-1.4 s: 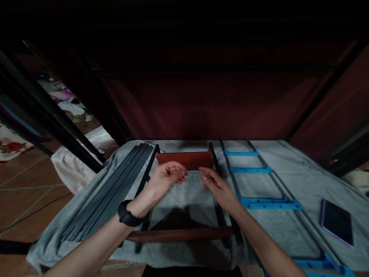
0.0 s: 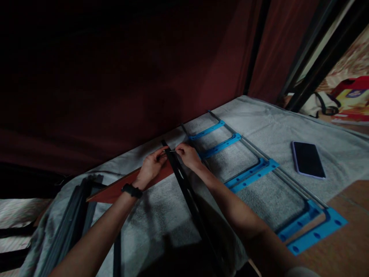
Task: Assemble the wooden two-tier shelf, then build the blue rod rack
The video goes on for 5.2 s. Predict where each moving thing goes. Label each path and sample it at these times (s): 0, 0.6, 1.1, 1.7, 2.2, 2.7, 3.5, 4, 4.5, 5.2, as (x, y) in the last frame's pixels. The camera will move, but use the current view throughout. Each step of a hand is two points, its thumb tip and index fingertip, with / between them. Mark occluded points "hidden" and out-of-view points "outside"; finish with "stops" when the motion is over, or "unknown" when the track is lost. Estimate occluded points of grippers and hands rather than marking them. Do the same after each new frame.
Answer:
left hand: (168, 157)/(169, 148) (169, 156)/(167, 147) (167, 159)/(169, 158) (166, 159)/(170, 156) (167, 159)/(168, 155) (168, 159)/(166, 146) (163, 163)/(166, 150) stops
right hand: (179, 151)/(175, 153) (175, 150)/(172, 152) (172, 149)/(171, 153) (173, 149)/(173, 156) (170, 146)/(172, 157) (172, 149)/(171, 153) stops

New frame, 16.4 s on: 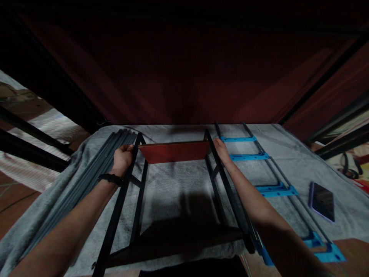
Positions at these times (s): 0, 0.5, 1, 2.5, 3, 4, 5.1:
wooden two-tier shelf with black frame: (175, 154) (176, 154) (175, 153) (177, 147) (176, 122) (171, 187) (179, 180)
right hand: (214, 139)/(214, 145) (214, 139)/(214, 145) (214, 140)/(214, 145) (222, 135)/(221, 137) (301, 104)/(279, 115) (314, 197)/(296, 183) (326, 196)/(296, 167)

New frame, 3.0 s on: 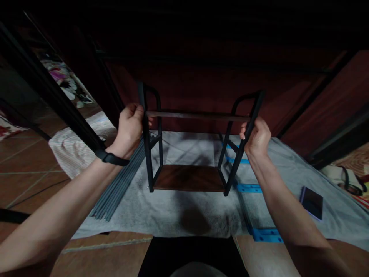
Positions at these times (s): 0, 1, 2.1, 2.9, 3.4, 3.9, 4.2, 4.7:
wooden two-tier shelf with black frame: (195, 120) (190, 147) (194, 146) (193, 147) (186, 147) stops
left hand: (144, 107)/(147, 110) (131, 162)/(132, 155) (134, 162)/(124, 145) (120, 124)/(131, 123) (101, 119)/(135, 123) (109, 121)/(137, 124) (109, 121)/(138, 126) (107, 123)/(138, 131)
right hand: (259, 114)/(250, 120) (264, 159)/(259, 156) (273, 160)/(263, 150) (247, 125)/(244, 128) (239, 125)/(238, 130) (239, 123)/(238, 127) (243, 124)/(239, 127) (261, 157)/(258, 157)

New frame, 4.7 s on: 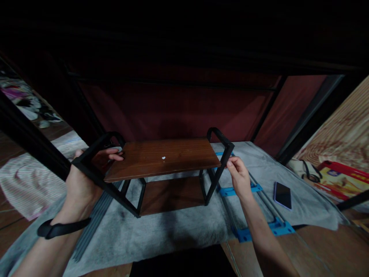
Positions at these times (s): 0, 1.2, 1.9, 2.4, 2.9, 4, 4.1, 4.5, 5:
left hand: (79, 149)/(113, 152) (83, 155)/(108, 153) (74, 157)/(104, 152) (60, 167)/(96, 158) (82, 181)/(99, 171) (157, 272)/outside outside (154, 265)/(158, 273) (158, 251)/(162, 251)
right hand: (228, 163)/(227, 163) (226, 163)/(223, 164) (227, 161)/(225, 170) (229, 165)/(223, 162) (231, 177)/(226, 175) outside unknown

